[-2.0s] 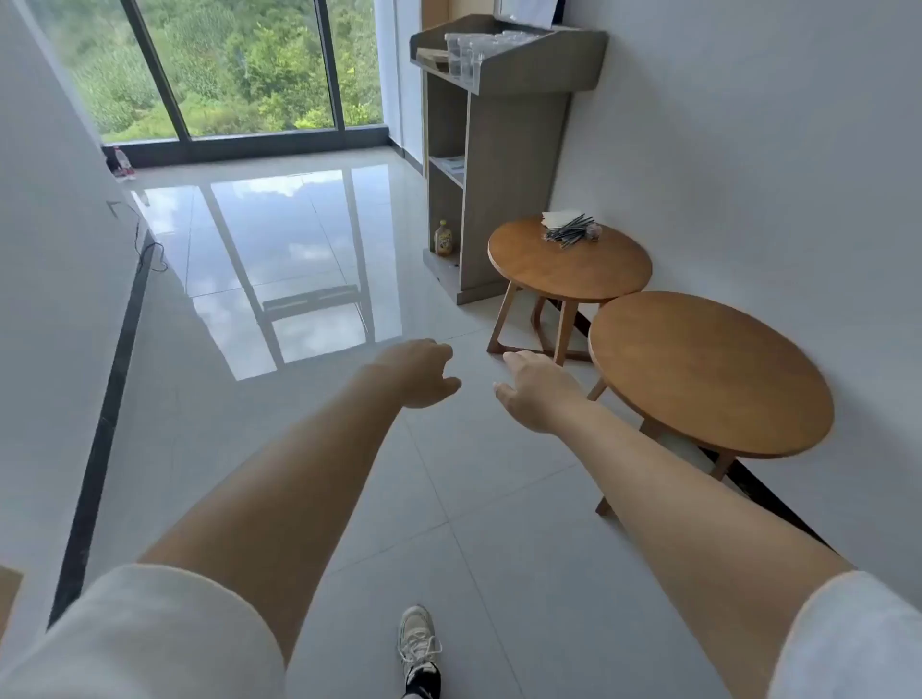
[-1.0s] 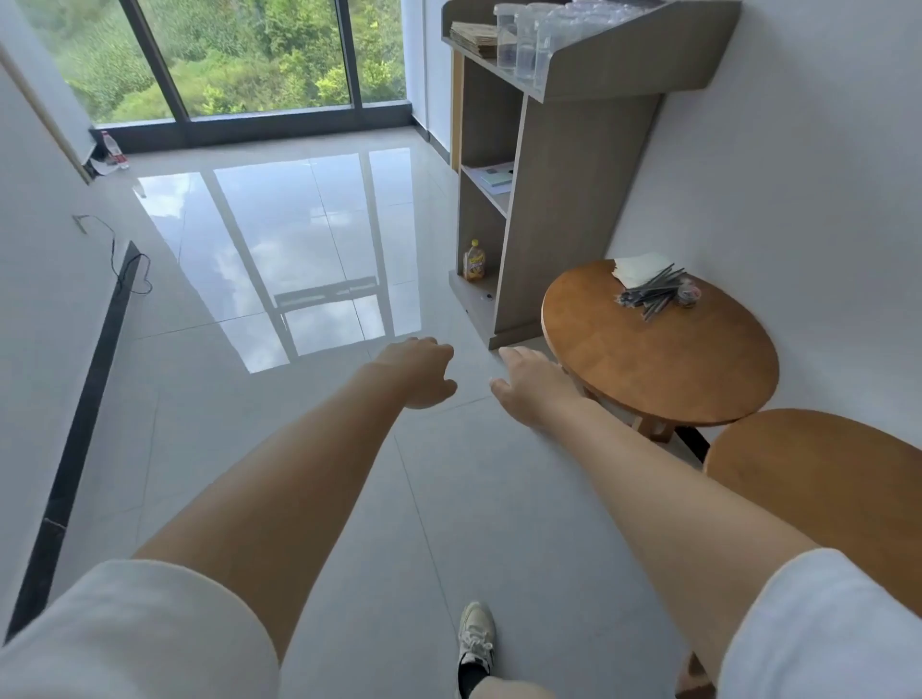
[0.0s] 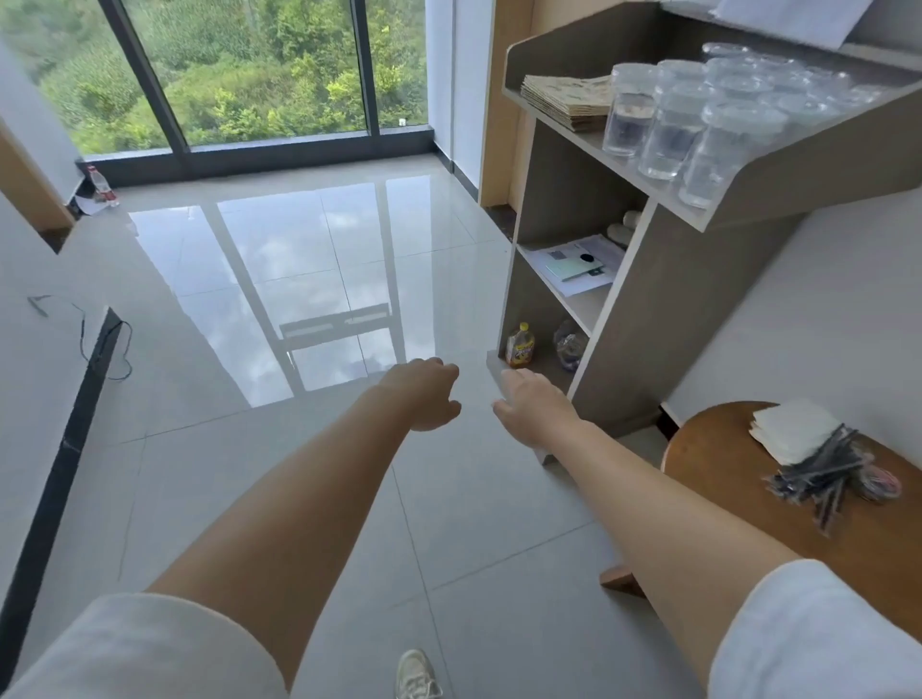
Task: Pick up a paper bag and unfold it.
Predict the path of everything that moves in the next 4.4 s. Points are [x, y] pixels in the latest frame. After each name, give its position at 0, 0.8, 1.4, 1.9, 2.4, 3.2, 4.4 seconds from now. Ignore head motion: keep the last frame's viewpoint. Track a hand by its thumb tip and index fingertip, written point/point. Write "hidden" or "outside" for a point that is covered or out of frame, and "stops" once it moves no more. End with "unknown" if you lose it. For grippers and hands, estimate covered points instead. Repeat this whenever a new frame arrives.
cartoon-printed paper bag: [569, 92] [569, 92] [569, 92] [569, 92] [586, 71] [509, 54] [480, 153]
left hand: [459, 394]/[449, 371] [488, 204]/[491, 196] [532, 80]/[540, 74] [564, 83]/[575, 79] [574, 81]/[575, 73] [516, 19]/[527, 22] [498, 150]/[499, 165]
right hand: [498, 397]/[506, 382] [502, 222]/[510, 219] [523, 92]/[527, 83] [579, 87]/[608, 92] [591, 96]/[613, 90] [538, 101]/[543, 87] [481, 153]/[488, 156]

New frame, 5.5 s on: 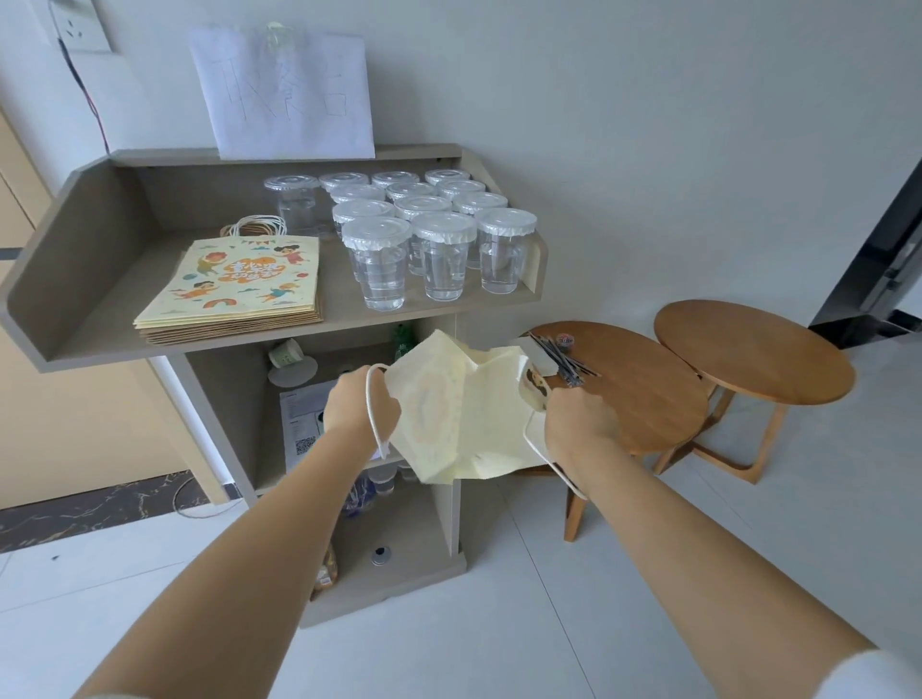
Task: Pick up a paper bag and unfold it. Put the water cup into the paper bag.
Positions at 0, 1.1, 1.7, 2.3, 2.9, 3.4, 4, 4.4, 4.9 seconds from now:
cartoon-printed paper bag: [464, 409] [523, 431] [620, 408] [613, 387] [604, 385] [630, 365] [627, 384] stops
clear lidded water cup: [504, 249] [504, 249] [504, 249] [504, 249] [504, 249] [504, 249] [504, 249] [500, 243] [553, 257]
left hand: [376, 399]/[385, 394] [453, 401]/[458, 413] [578, 383]/[576, 390] [582, 351]/[588, 351] [589, 331]/[585, 341] [607, 311]/[601, 325] [535, 259]/[491, 250] [528, 253]/[471, 239] [577, 270]/[542, 245]
right hand: [569, 409]/[562, 405] [592, 422]/[589, 433] [681, 397]/[676, 397] [656, 359]/[658, 362] [633, 333]/[640, 343] [657, 293]/[655, 303] [562, 242]/[558, 241] [516, 226]/[513, 209] [572, 254]/[551, 212]

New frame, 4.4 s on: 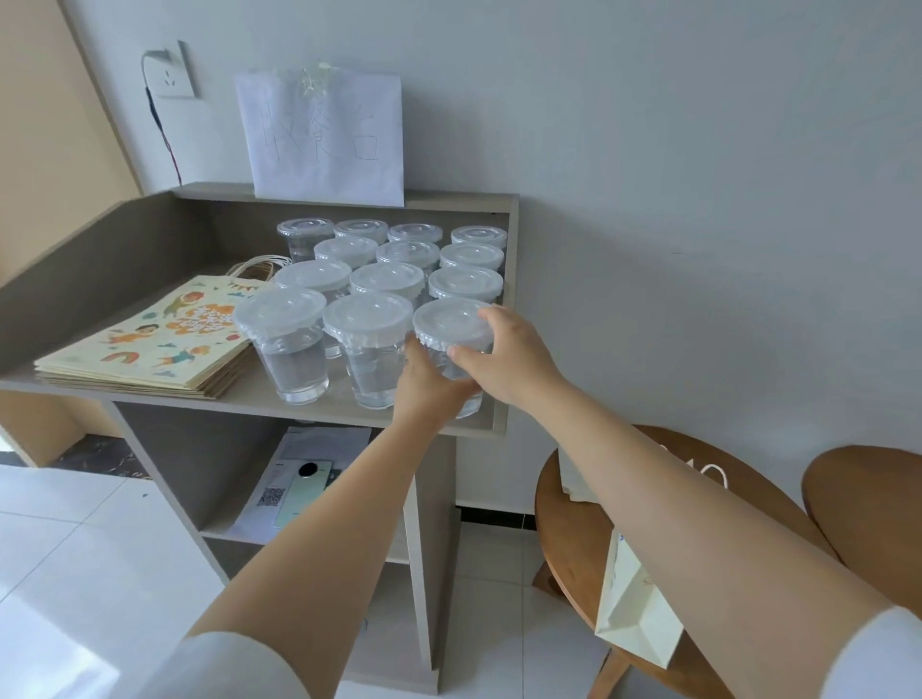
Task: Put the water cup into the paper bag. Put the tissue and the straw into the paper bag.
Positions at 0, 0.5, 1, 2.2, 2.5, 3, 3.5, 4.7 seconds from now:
cartoon-printed paper bag: [641, 594] [641, 594] [641, 594] [655, 542] [661, 551] [668, 560] [679, 565] [686, 557]
clear lidded water cup: [454, 349] [490, 401] [690, 521] [725, 464] [720, 502] hidden hidden [749, 488]
left hand: [488, 373]/[423, 334] [520, 433]/[466, 381] [731, 597]/[678, 488] [656, 529]/[592, 454] [656, 530]/[627, 455] [635, 507]/[628, 487] [643, 509]/[639, 487] [667, 435]/[694, 440]
right hand: [451, 338]/[474, 308] [482, 417]/[497, 332] [705, 558]/[665, 455] [737, 491]/[700, 430] [745, 533]/[686, 476] [734, 544]/[682, 490] [701, 561]/[688, 506] [711, 435]/[733, 432]

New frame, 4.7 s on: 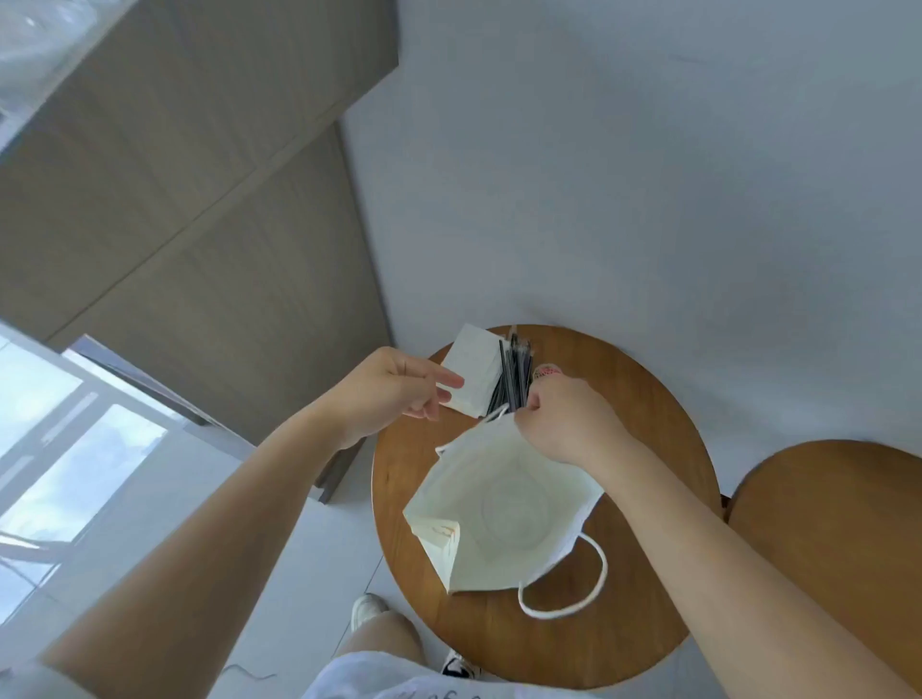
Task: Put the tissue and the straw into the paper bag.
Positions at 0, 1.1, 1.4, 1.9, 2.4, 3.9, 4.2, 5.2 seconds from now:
white tissue: [473, 368] [473, 368] [473, 368] [477, 352] [497, 324] [489, 478] hidden hidden
wrapped black straw: hidden hidden hidden [502, 375] [516, 328] [508, 481] hidden hidden
left hand: [430, 395]/[445, 420] [463, 364]/[446, 349] [464, 364]/[447, 352] [469, 348]/[468, 346] [510, 298]/[508, 305] [471, 523]/[454, 485] [482, 545]/[446, 478] [457, 510]/[456, 498]
right hand: [528, 408]/[543, 421] [508, 388]/[509, 390] [515, 397]/[510, 397] [494, 357]/[506, 356] [497, 316]/[511, 319] [506, 495]/[529, 494] [478, 521]/[487, 491] [569, 535]/[556, 496]

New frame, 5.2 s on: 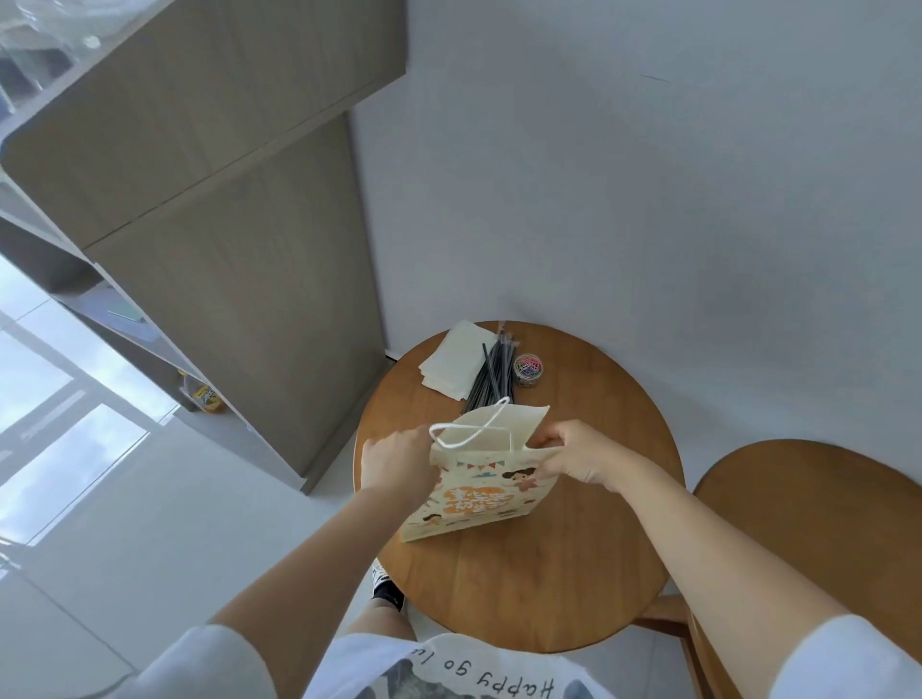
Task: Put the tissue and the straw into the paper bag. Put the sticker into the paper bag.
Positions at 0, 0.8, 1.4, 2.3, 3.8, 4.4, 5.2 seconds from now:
small paper clip: hidden hidden hidden hidden [531, 439] [486, 434] [481, 420]
left hand: [430, 454]/[430, 446] [446, 434]/[442, 423] [448, 353]/[456, 367] [474, 362]/[480, 373] [432, 485]/[468, 389] [483, 422]/[465, 430] [483, 413]/[460, 424]
right hand: [530, 478]/[521, 446] [544, 452]/[540, 438] [535, 378]/[530, 389] [535, 366]/[534, 373] [541, 438]/[545, 442] [494, 429]/[494, 438] [490, 407]/[485, 417]

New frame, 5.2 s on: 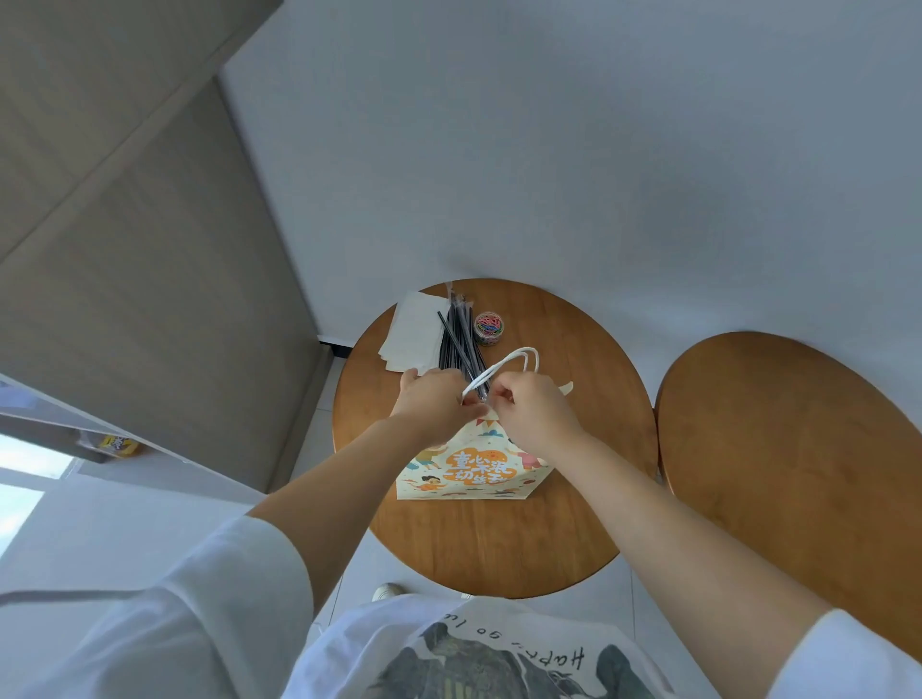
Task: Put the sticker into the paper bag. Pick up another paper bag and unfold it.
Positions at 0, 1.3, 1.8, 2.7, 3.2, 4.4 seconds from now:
cartoon-printed paper bag: [473, 458] [553, 416] [595, 316] [587, 301] stops
left hand: [486, 394]/[466, 412] [558, 357]/[546, 354] [605, 267]/[592, 275] [567, 277]/[555, 258] [212, 470]/[205, 419] outside
right hand: [495, 387]/[490, 398] [649, 360]/[655, 371] [680, 272]/[687, 278] [650, 274]/[646, 263] [280, 450]/[287, 410] outside

